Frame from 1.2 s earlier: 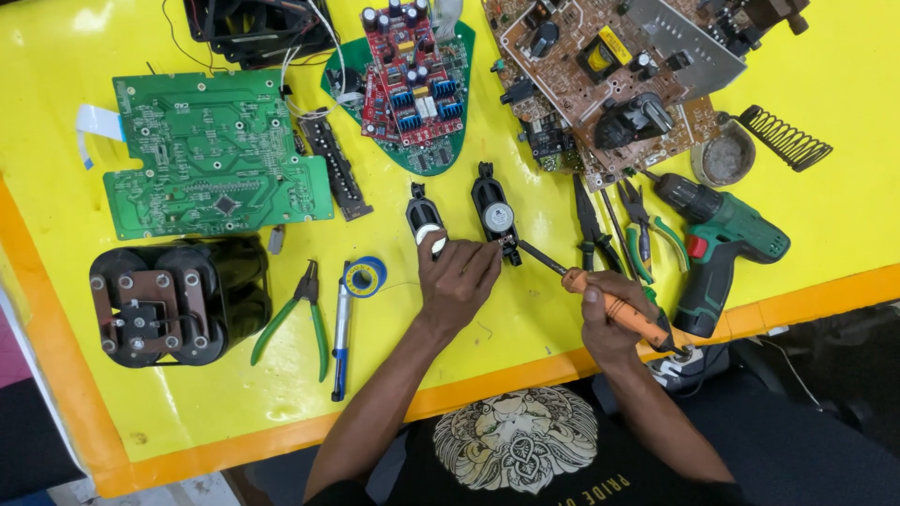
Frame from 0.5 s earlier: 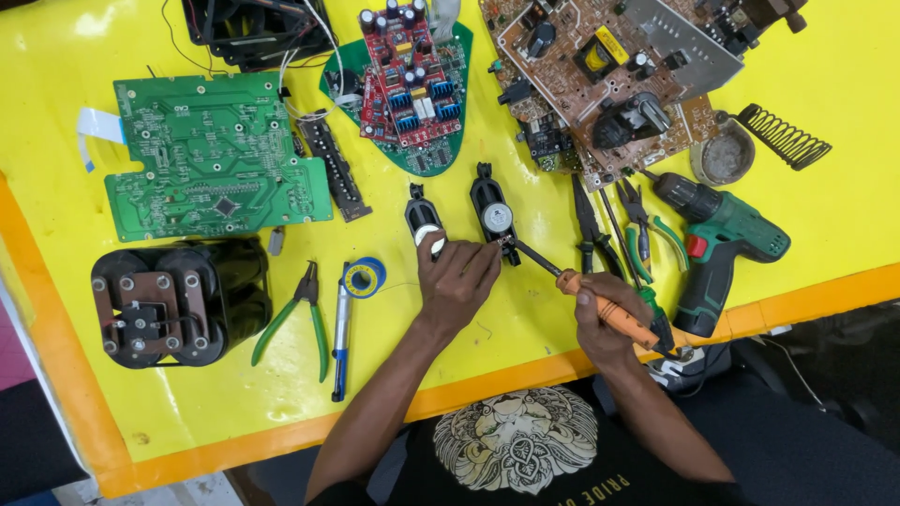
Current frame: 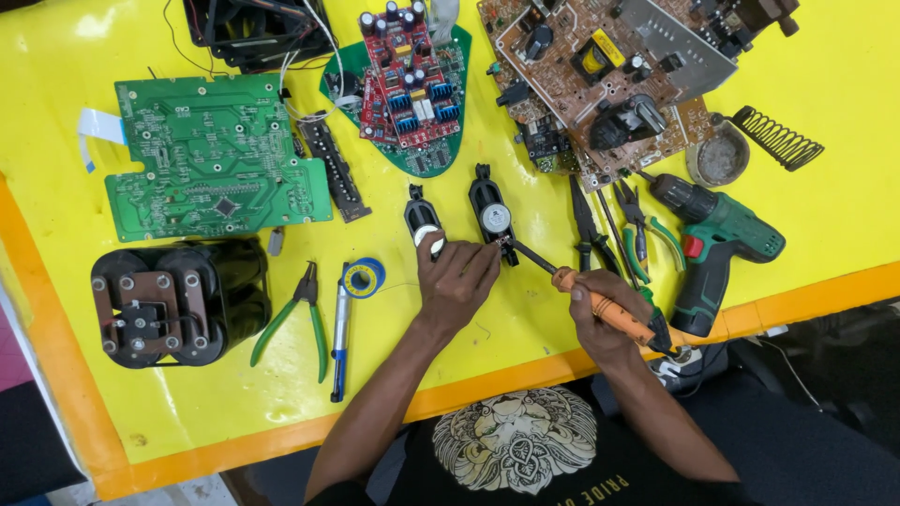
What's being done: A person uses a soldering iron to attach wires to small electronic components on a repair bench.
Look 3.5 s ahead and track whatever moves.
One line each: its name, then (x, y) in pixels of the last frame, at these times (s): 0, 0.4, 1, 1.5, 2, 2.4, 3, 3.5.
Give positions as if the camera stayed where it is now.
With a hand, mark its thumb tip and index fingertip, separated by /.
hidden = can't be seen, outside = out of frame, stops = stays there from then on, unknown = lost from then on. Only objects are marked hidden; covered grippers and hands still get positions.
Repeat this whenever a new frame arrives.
orange-handled soldering iron: (585, 292) (642, 278) (532, 284) (483, 295) (484, 291) (508, 276) (514, 328) (519, 330)
left hand: (500, 247)/(498, 243) (487, 259)/(486, 258) (439, 293)/(439, 291) (447, 313)/(449, 313) (448, 310)/(450, 309) (431, 308)/(432, 308) (419, 294)/(417, 296) (422, 290)/(422, 292)
right hand: (574, 280)/(582, 270) (669, 290)/(653, 269) (507, 303)/(503, 296) (473, 309)/(463, 294) (462, 326)/(456, 294) (473, 326)/(471, 291) (506, 347)/(509, 314) (517, 342)/(515, 324)

